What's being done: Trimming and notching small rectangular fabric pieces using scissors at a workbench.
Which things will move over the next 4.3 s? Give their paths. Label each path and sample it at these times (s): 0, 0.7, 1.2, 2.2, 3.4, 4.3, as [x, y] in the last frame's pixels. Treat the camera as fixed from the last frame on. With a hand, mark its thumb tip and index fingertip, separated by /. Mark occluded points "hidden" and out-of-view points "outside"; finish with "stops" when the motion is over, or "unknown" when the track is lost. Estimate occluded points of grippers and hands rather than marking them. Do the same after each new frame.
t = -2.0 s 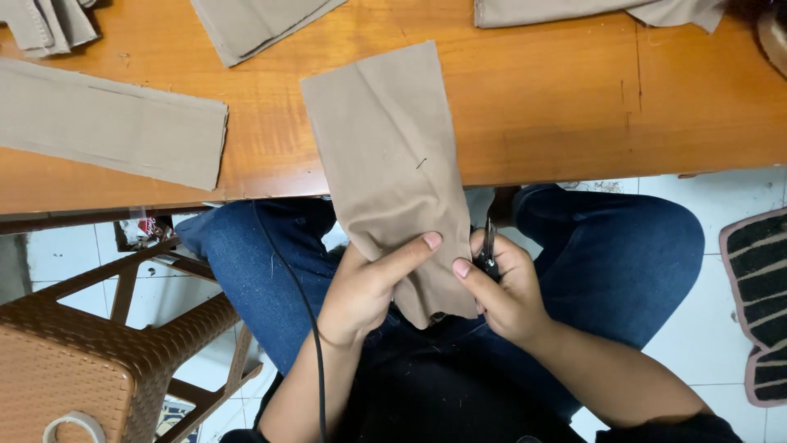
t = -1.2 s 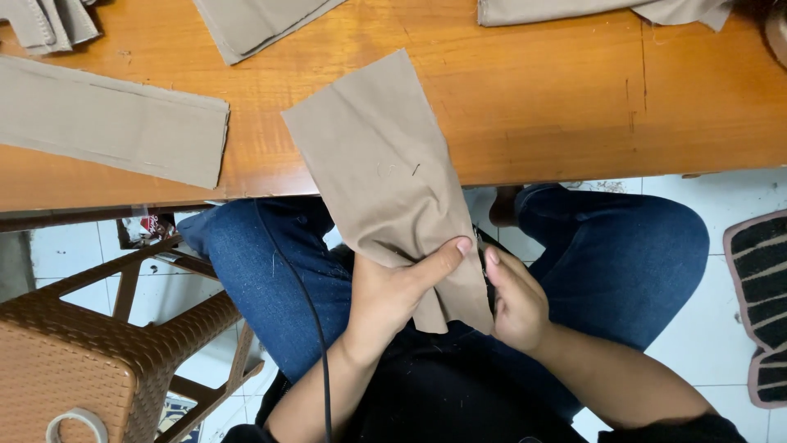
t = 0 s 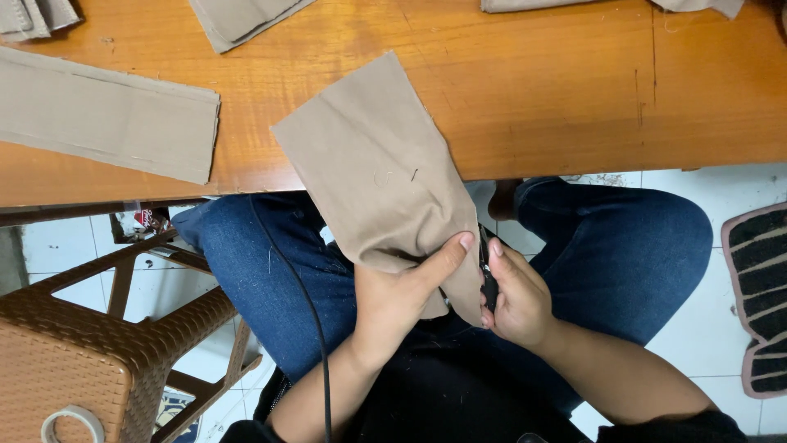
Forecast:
beige rectangular fabric piece: [385, 187] [380, 188] [380, 189] [379, 194] [392, 200] [393, 202]
right hand: [498, 245]/[479, 287] [489, 238]/[479, 285] [497, 249]/[471, 271] [496, 242]/[467, 278] [510, 246]/[487, 281] [501, 238]/[490, 281]

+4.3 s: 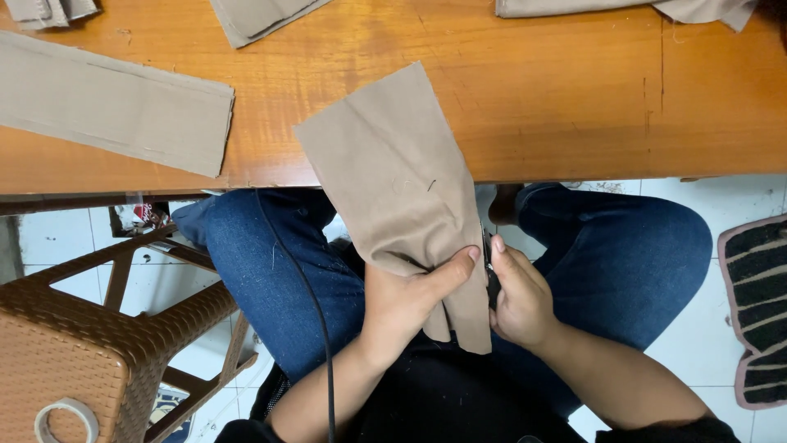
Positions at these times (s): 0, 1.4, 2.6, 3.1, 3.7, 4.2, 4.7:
beige rectangular fabric piece: [402, 201] [405, 203] [409, 204] [411, 204] [412, 205] [413, 208] [423, 213]
left hand: [477, 253]/[442, 218] [479, 241]/[444, 206] [494, 236]/[439, 200] [495, 231]/[439, 195] [498, 233]/[439, 193] [496, 234]/[444, 193] [501, 242]/[454, 198]
right hand: [505, 240]/[493, 282] [505, 237]/[488, 288] [503, 240]/[484, 262] [498, 239]/[478, 261] [508, 236]/[475, 268] [507, 234]/[489, 283] [511, 234]/[491, 285]

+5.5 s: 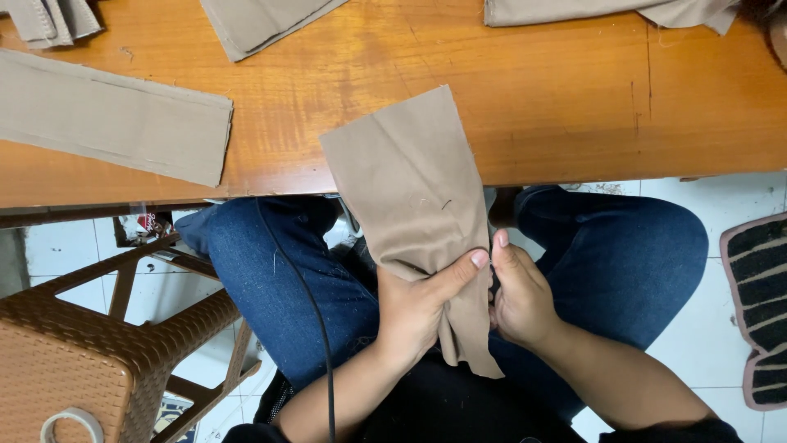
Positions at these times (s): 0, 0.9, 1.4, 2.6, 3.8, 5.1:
beige rectangular fabric piece: [419, 220] [423, 228] [426, 230] [407, 203] [429, 211] [431, 215]
black scissors: [494, 271] [495, 265] [496, 264] [501, 252] [490, 267] [497, 264]
left hand: [495, 251]/[453, 208] [495, 260]/[462, 220] [496, 264]/[462, 224] [450, 233]/[435, 189] [481, 234]/[466, 234] [495, 239]/[452, 209]
right hand: [503, 230]/[483, 289] [506, 231]/[481, 286] [509, 227]/[476, 278] [468, 260]/[482, 266] [501, 235]/[480, 274] [509, 232]/[483, 264]

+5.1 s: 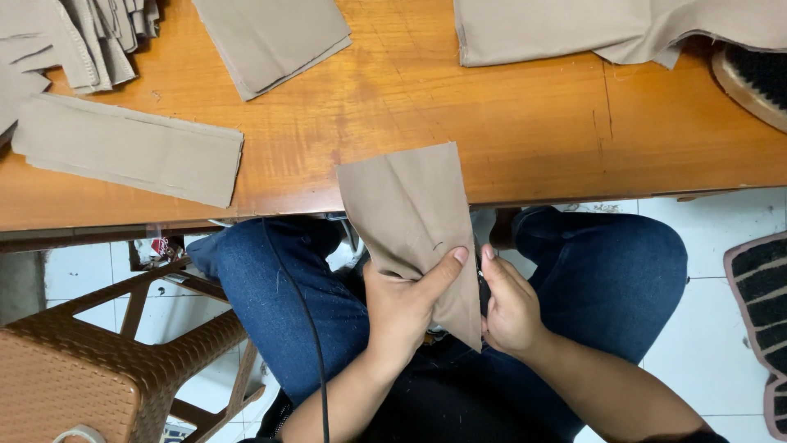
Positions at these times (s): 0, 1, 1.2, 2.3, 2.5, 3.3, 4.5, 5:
beige rectangular fabric piece: [416, 231] [416, 233] [420, 236] [424, 240] [425, 240] [437, 254] [438, 257] [442, 262]
black scissors: [482, 278] [480, 278] [481, 275] [482, 272] [485, 271] [490, 268] [492, 264] [495, 260]
left hand: [473, 252]/[436, 226] [475, 255]/[440, 227] [474, 248]/[438, 224] [472, 250]/[441, 229] [463, 252]/[446, 230] [470, 259]/[458, 230] stops
right hand: [492, 248]/[469, 278] [495, 246]/[471, 289] [496, 247]/[472, 288] [493, 244]/[443, 266] [495, 244]/[450, 245] [501, 240]/[459, 239] [503, 239]/[453, 243] [506, 232]/[465, 234]

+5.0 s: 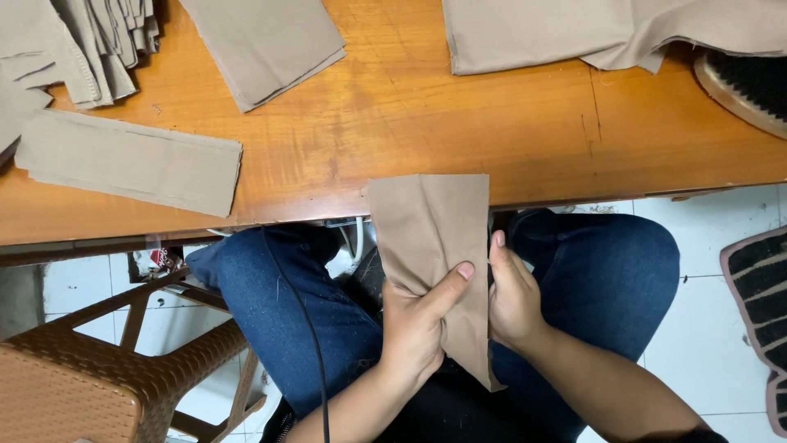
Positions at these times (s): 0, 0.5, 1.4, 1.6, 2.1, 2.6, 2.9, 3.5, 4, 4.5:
beige rectangular fabric piece: [438, 265] [447, 272] [450, 275] [449, 276] [451, 279] [455, 281] [454, 282] [454, 288] [449, 289] [446, 287]
black scissors: [491, 262] [497, 258] [501, 254] [502, 254] [504, 254] [509, 237] [508, 236] [508, 240] [506, 250] [503, 248]
left hand: [468, 268]/[453, 231] [475, 274]/[456, 233] [476, 276]/[456, 234] [475, 276]/[455, 234] [476, 280]/[459, 242] [481, 282]/[465, 245] [478, 282]/[461, 242] [477, 292]/[460, 251] [473, 290]/[456, 250] [469, 290]/[447, 241]
right hand: [501, 234]/[461, 237] [513, 231]/[468, 225] [517, 230]/[468, 227] [517, 231]/[468, 222] [522, 227]/[475, 222] [524, 223]/[477, 225] [523, 224]/[475, 224] [525, 225]/[480, 240] [525, 224]/[483, 220] [521, 220]/[479, 206]

